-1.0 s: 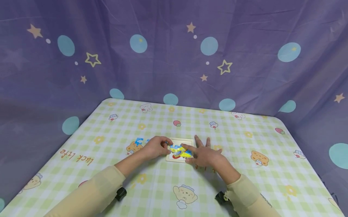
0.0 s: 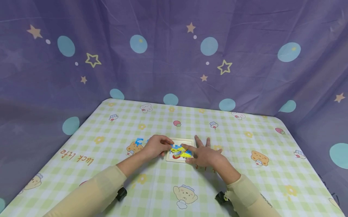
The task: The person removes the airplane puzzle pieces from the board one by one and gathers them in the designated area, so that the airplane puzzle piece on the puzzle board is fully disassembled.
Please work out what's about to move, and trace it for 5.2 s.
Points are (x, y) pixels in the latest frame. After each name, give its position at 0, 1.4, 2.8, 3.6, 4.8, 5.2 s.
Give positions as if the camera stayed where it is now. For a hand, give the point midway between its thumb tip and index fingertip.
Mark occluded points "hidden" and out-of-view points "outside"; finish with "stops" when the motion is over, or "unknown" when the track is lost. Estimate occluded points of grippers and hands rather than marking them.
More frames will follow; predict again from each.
blue and yellow airplane cockpit puzzle piece: (175, 148) (170, 144) (157, 144) (145, 147) (137, 149) (137, 149)
left hand: (169, 146) (164, 140) (150, 142) (139, 143) (132, 146) (132, 144)

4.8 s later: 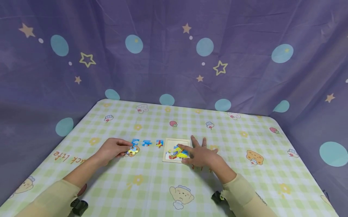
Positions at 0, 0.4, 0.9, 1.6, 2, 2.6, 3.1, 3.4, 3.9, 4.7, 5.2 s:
left hand: (128, 147) (128, 145) (130, 143) (145, 142) (153, 142) (161, 141) (168, 140) (172, 141) (174, 143) (174, 148) (174, 149)

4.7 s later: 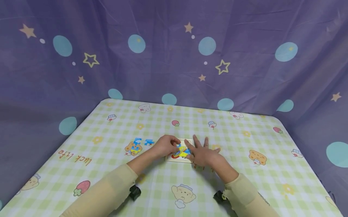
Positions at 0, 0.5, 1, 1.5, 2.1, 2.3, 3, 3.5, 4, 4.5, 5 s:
yellow airplane body puzzle piece: (181, 149) (181, 149) (181, 149) (181, 148) (181, 147) (181, 147) (181, 147) (179, 146) (173, 147) (163, 149) (158, 149)
left hand: (176, 147) (176, 148) (176, 148) (176, 145) (176, 144) (175, 144) (176, 143) (175, 141) (169, 143) (160, 143) (155, 143)

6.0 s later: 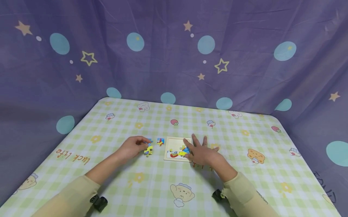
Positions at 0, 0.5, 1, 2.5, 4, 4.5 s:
left hand: (146, 144) (144, 145) (142, 143) (159, 138) (178, 146) (179, 149)

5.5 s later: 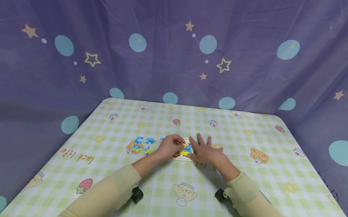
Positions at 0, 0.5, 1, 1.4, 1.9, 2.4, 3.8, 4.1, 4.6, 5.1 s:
blue airplane tail puzzle piece: (188, 148) (187, 146) (185, 146) (179, 146) (170, 147) (166, 147) (162, 150) stops
left hand: (180, 146) (180, 144) (178, 143) (172, 144) (164, 145) (159, 145) (157, 146) (159, 146) (161, 147) (163, 148)

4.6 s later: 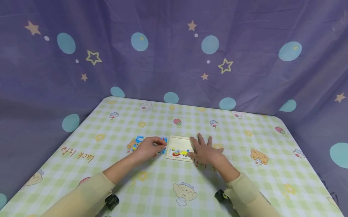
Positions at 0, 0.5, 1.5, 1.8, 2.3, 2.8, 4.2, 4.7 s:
white and red airplane nose puzzle piece: (173, 153) (173, 153) (173, 153) (174, 154) (172, 151) (170, 149) (163, 147) (156, 146)
left hand: (162, 146) (164, 147) (170, 152) (169, 153) (169, 151) (170, 151) (158, 143) (149, 143)

